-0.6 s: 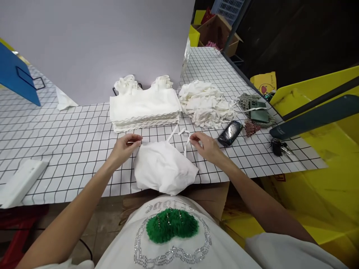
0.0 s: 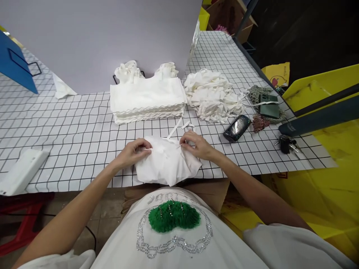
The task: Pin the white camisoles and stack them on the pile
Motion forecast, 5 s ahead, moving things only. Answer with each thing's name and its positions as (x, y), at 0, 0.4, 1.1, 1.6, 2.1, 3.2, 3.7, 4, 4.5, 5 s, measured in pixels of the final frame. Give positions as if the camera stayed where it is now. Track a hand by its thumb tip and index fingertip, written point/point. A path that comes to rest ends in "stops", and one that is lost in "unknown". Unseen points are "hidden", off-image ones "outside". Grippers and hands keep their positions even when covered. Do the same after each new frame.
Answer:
white camisole with scalloped hem: (167, 161) (169, 161) (160, 148) (162, 138) (158, 132) (148, 61) (156, 20) (164, 75) (166, 155) (165, 157)
left hand: (152, 150)/(148, 151) (146, 155)/(145, 152) (134, 135)/(131, 138) (128, 131)/(128, 133) (159, 117)/(151, 120) unknown
right hand: (183, 144)/(181, 147) (194, 134)/(187, 136) (181, 134)/(186, 137) (204, 123)/(206, 123) (167, 106)/(170, 107) unknown

